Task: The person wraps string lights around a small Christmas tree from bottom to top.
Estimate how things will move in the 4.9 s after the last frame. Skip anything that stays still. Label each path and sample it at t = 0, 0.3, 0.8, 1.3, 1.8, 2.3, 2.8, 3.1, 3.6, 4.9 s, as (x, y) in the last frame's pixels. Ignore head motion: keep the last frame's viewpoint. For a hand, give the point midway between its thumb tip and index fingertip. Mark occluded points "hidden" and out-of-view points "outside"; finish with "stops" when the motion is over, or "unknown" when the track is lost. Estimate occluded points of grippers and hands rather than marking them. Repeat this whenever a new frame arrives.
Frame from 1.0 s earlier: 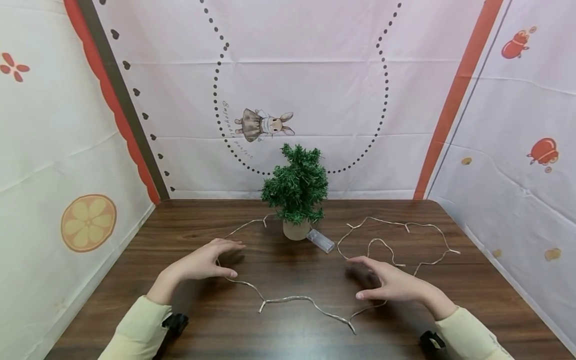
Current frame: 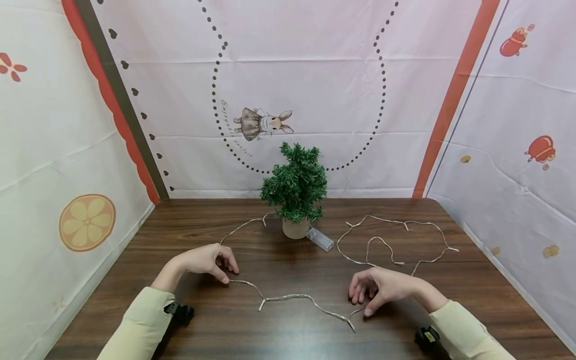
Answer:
white string lights: (312, 299) (312, 299) (311, 298) (315, 274) (320, 259) (335, 241) (341, 230) (342, 228) (345, 220) (346, 225)
left hand: (228, 279) (225, 282) (225, 283) (226, 272) (231, 256) (234, 246) (234, 243) (234, 238) (231, 208) (251, 182)
right hand: (355, 307) (359, 309) (359, 308) (368, 282) (372, 260) (385, 240) (417, 221) (432, 214) (441, 214) (440, 195)

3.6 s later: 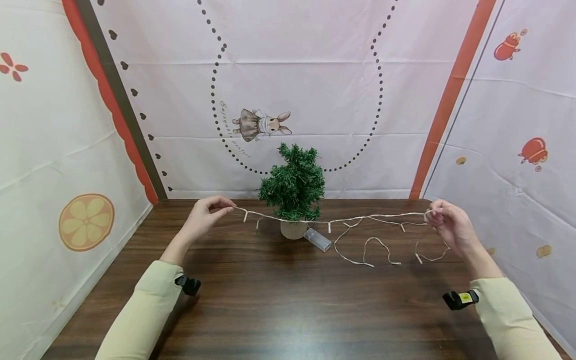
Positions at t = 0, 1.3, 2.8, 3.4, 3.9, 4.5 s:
left hand: (229, 208) (250, 182) (266, 188) (271, 182) (319, 184) (367, 184)
right hand: (436, 214) (435, 196) (432, 184) (432, 181) (424, 179) (404, 181)

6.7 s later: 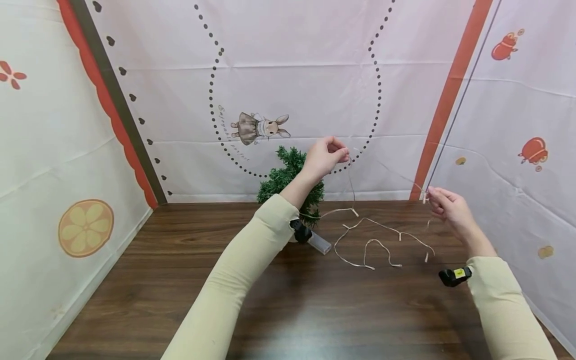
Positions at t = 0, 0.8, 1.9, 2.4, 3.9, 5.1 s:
white string lights: (351, 210) (336, 186) (319, 203) (315, 205) (320, 173) (323, 188)
left hand: (344, 150) (317, 123) (282, 131) (264, 136) (248, 165) (260, 188)
right hand: (427, 194) (419, 180) (387, 149) (366, 142) (350, 164) (382, 192)

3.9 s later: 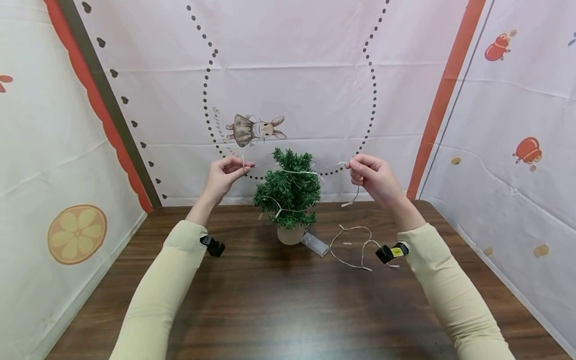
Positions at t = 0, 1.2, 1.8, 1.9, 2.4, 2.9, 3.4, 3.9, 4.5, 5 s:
white string lights: (317, 175) (319, 190) (321, 192) (321, 191) (322, 192) (328, 194) (344, 200) (345, 204) (342, 206) (340, 175)
left hand: (244, 168) (256, 191) (259, 191) (259, 191) (260, 169) (322, 170) (361, 178) (372, 185) (361, 181) (339, 156)
right hand: (346, 166) (379, 194) (396, 194) (397, 193) (398, 187) (391, 182) (384, 181) (379, 182) (378, 186) (406, 184)

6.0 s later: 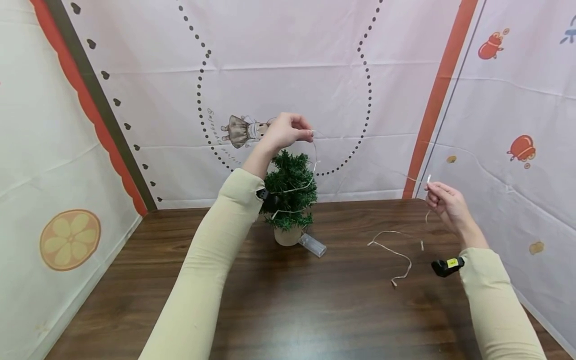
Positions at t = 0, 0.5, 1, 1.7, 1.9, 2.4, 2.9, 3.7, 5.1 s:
white string lights: (315, 168) (309, 176) (306, 175) (304, 179) (304, 180) (304, 180) (304, 182) stops
left hand: (309, 133) (299, 138) (288, 140) (272, 145) (269, 147) (263, 149) (255, 146) (249, 151) (243, 184)
right hand: (427, 188) (416, 173) (406, 164) (378, 147) (372, 145) (360, 141) (353, 143) (352, 147) (349, 189)

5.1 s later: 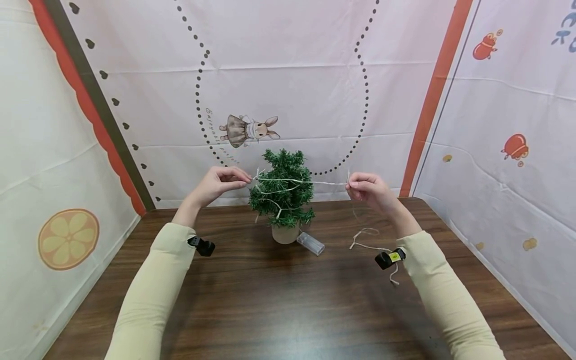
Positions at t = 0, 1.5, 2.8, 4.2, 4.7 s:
white string lights: (304, 183) (304, 193) (318, 191) (321, 186) (320, 181)
left hand: (242, 183) (249, 187) (324, 171) (329, 163) (323, 159)
right hand: (347, 187) (352, 193) (354, 180) (378, 185) (395, 188)

